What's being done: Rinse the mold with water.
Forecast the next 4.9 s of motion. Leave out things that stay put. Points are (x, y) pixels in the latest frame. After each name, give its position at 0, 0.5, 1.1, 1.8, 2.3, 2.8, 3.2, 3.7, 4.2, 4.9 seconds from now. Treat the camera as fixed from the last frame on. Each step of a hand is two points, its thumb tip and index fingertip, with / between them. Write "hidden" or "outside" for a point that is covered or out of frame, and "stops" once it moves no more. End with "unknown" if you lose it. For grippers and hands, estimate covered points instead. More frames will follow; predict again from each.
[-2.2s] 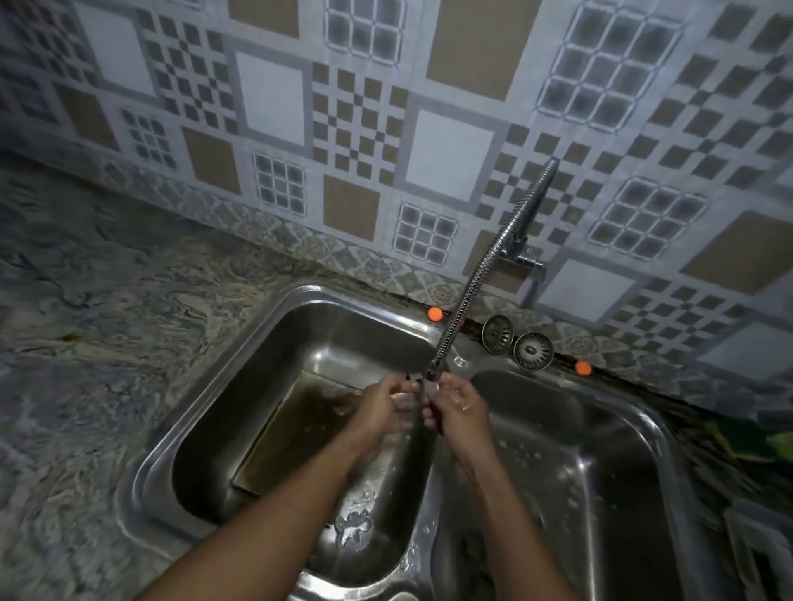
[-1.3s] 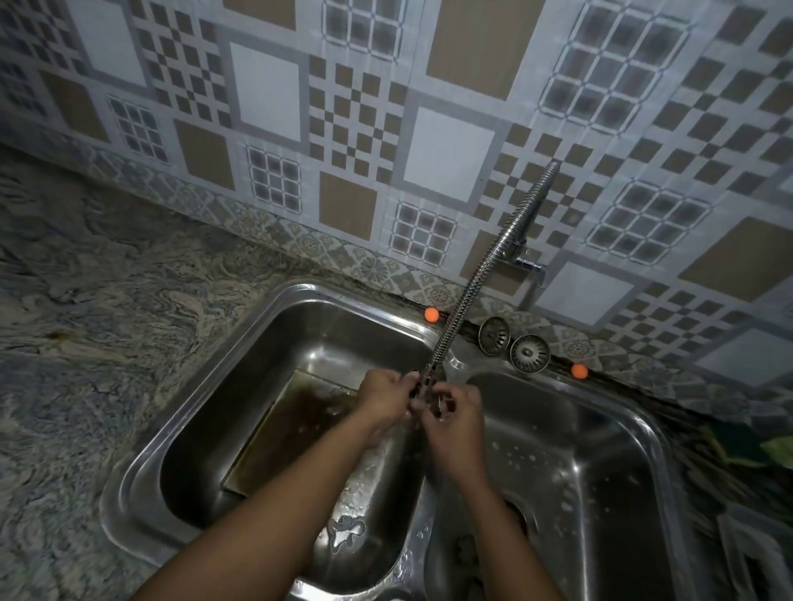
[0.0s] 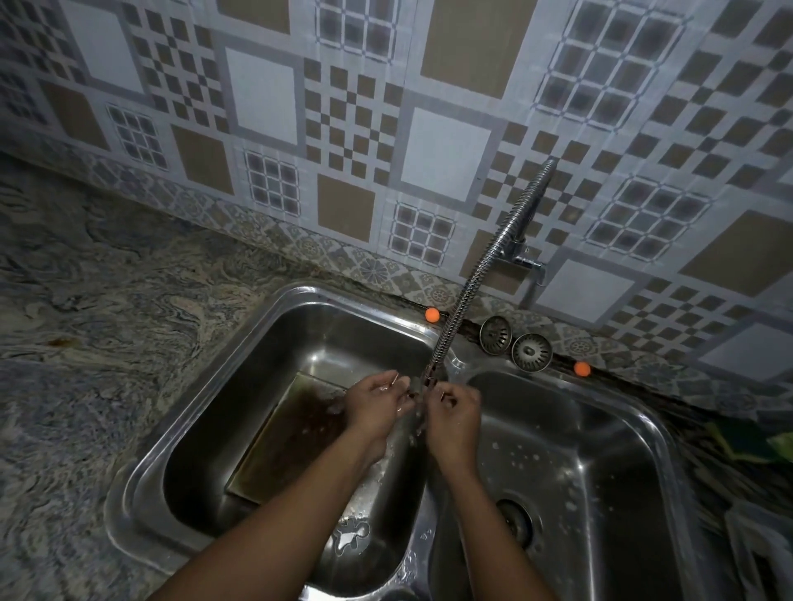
small metal cookie mold: (419, 394) (415, 398) (405, 395) (570, 468) (543, 569) (544, 582) hidden hidden hidden hidden
small lobed metal cookie mold: (352, 534) (352, 534) (352, 534) (352, 534) (352, 534) (352, 534) hidden hidden hidden (422, 391)
left hand: (408, 382)/(402, 376) (412, 383)/(413, 376) (401, 378)/(394, 383) (565, 471)/(567, 454) (531, 556)/(532, 564) (539, 559)/(532, 563) (446, 418)/(446, 433) (368, 540)/(355, 529) (388, 493)/(379, 496) (413, 375)/(415, 395)
right hand: (429, 388)/(426, 389) (421, 399)/(423, 398) (420, 384)/(411, 394) (596, 468)/(582, 470) (547, 566)/(546, 547) (547, 574)/(546, 567) (464, 422)/(454, 418) (368, 486)/(368, 487) (384, 460)/(383, 464) (434, 388)/(436, 386)

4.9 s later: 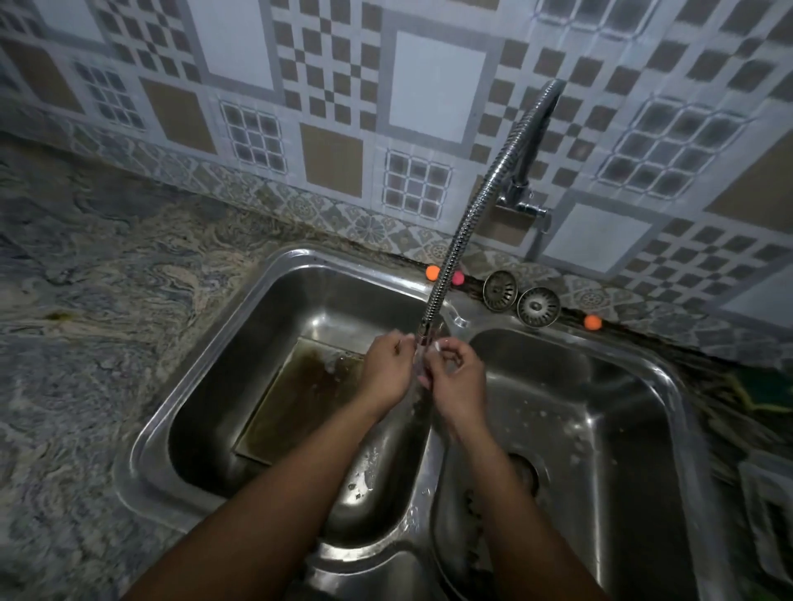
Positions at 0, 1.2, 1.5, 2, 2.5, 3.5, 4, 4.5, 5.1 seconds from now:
small lobed metal cookie mold: (420, 351) (418, 353) (418, 356) (423, 357) (418, 355) (424, 370) (444, 357) (599, 381) (484, 460)
left hand: (410, 335)/(413, 356) (409, 341)/(418, 344) (418, 350)/(420, 347) (410, 359)/(409, 354) (402, 345)/(406, 343) (410, 352)/(420, 370) (441, 350)/(437, 336) (576, 378)/(578, 360) (490, 451)/(483, 461)
right hand: (432, 348)/(434, 345) (419, 360)/(424, 341) (438, 344)/(432, 350) (428, 352)/(437, 342) (425, 356)/(423, 350) (424, 349)/(426, 357) (468, 337)/(450, 346) (622, 362)/(597, 372) (501, 466)/(492, 470)

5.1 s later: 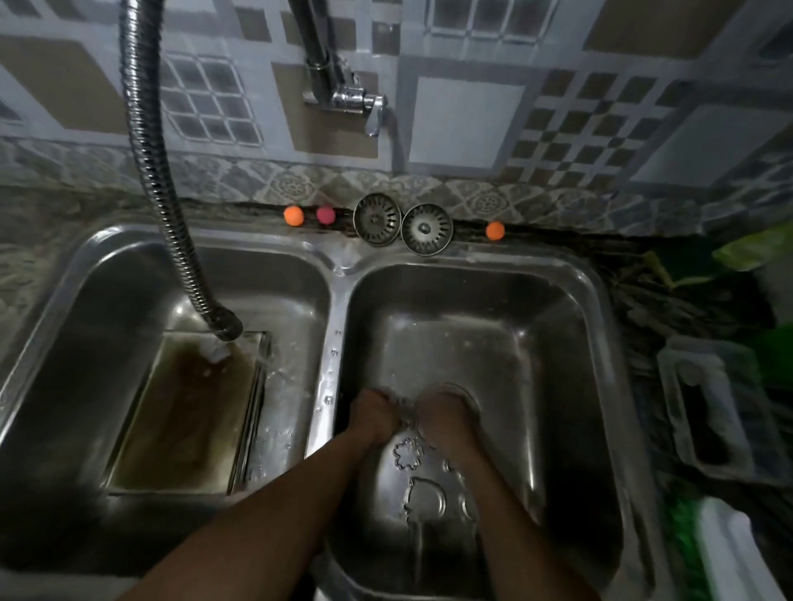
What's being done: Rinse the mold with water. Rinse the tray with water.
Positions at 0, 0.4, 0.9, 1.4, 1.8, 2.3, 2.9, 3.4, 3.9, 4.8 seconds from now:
small lobed metal cookie mold: (405, 413) (388, 422) (359, 436) (320, 455) (320, 455) (320, 455) (320, 455) (320, 455) (320, 455) hidden
stained rectangular metal tray: (188, 413) (188, 413) (188, 413) (203, 412) (204, 408) (204, 410) (203, 415) (202, 411) (238, 396) (259, 402)
left hand: (405, 405)/(401, 416) (409, 418)/(400, 417) (251, 350)/(259, 359) (144, 390)/(140, 389) (139, 394)/(145, 383) (128, 392)/(134, 392) (129, 393)/(139, 382) (131, 389)/(131, 367) (175, 370)/(185, 344) (252, 391)/(253, 408)
right hand: (424, 414)/(412, 422) (426, 423)/(415, 433) (281, 319)/(265, 332) (221, 407)/(242, 395) (243, 390)/(241, 384) (253, 386)/(244, 381) (243, 402)/(236, 390) (225, 381)/(228, 371) (275, 353)/(284, 345) (280, 319)/(274, 322)

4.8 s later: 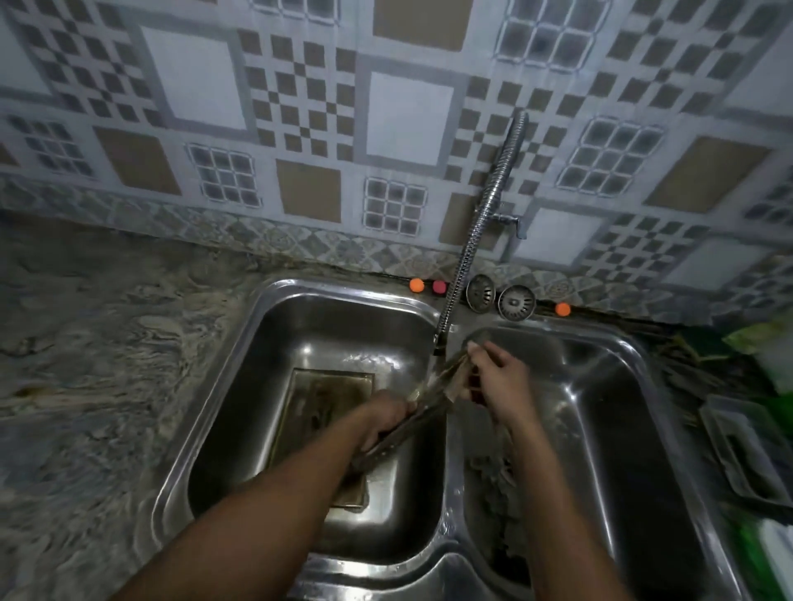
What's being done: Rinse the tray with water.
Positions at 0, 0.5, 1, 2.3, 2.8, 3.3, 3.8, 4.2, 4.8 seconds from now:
stained rectangular metal tray: (415, 415) (430, 399) (420, 394) (449, 352) (444, 378) (447, 377) (476, 368) (483, 374) (449, 367)
left hand: (408, 407)/(411, 419) (406, 389)/(401, 345) (399, 388)/(394, 352) (409, 345)/(401, 318) (399, 357)/(393, 331) (397, 347)/(397, 336) (461, 356)/(460, 331) (485, 380)/(486, 339) (429, 371)/(415, 339)
right hand: (469, 344)/(467, 345) (467, 380)/(464, 363) (407, 347)/(423, 333) (480, 394)/(481, 398) (423, 364)/(425, 347) (398, 375)/(389, 345) (481, 370)/(487, 355) (483, 381)/(487, 372) (492, 380)/(486, 361)

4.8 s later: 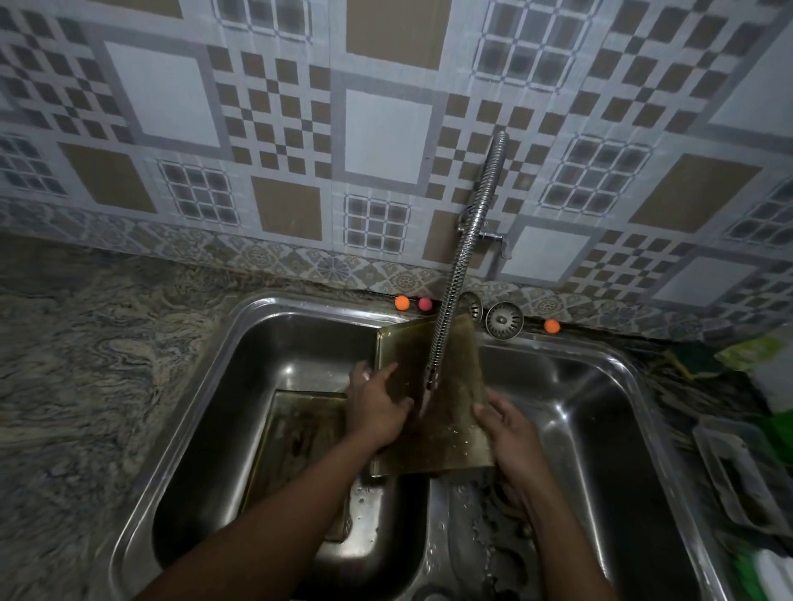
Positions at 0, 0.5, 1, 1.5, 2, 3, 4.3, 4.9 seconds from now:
stained rectangular metal tray: (430, 397) (404, 401) (428, 417) (447, 432) (447, 412) (438, 407) (485, 397) (427, 405)
left hand: (412, 396)/(398, 361) (397, 394)/(393, 353) (393, 405)/(382, 374) (410, 404)/(415, 378) (411, 378)/(422, 359) (409, 377)/(403, 355) (469, 396)/(490, 405) (431, 418)/(404, 381)
right hand: (476, 408)/(469, 388) (411, 423)/(391, 400) (401, 398)/(411, 371) (434, 374)/(440, 352) (427, 375)/(439, 348) (429, 352)/(431, 348) (474, 386)/(496, 367) (473, 402)/(482, 367)

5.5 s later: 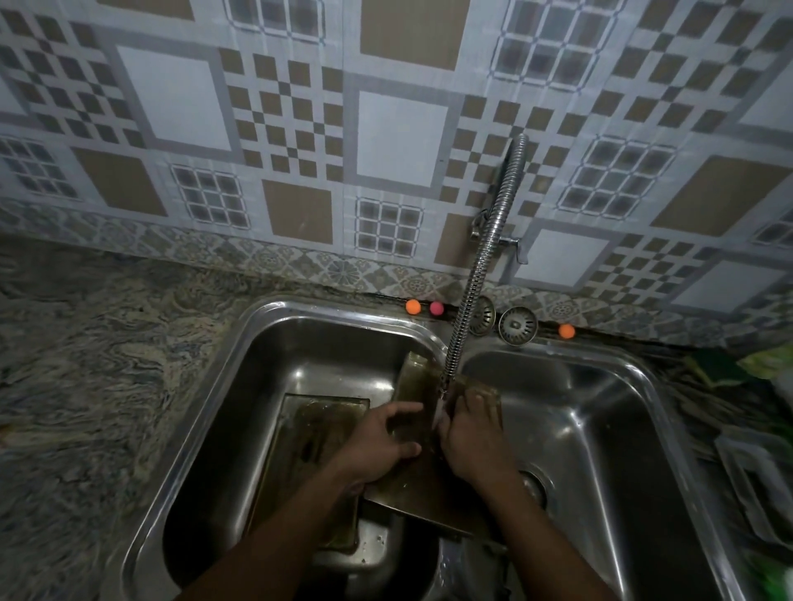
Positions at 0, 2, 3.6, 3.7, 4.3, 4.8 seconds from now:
stained rectangular metal tray: (439, 446) (656, 387) (529, 462) stops
left hand: (419, 451)/(423, 405) (596, 435)/(668, 396) (506, 475)/(504, 458) (505, 479)/(502, 450) (467, 429)/(460, 410) (295, 445)/(290, 450)
right hand: (443, 410)/(453, 399) (623, 410)/(622, 399) unknown

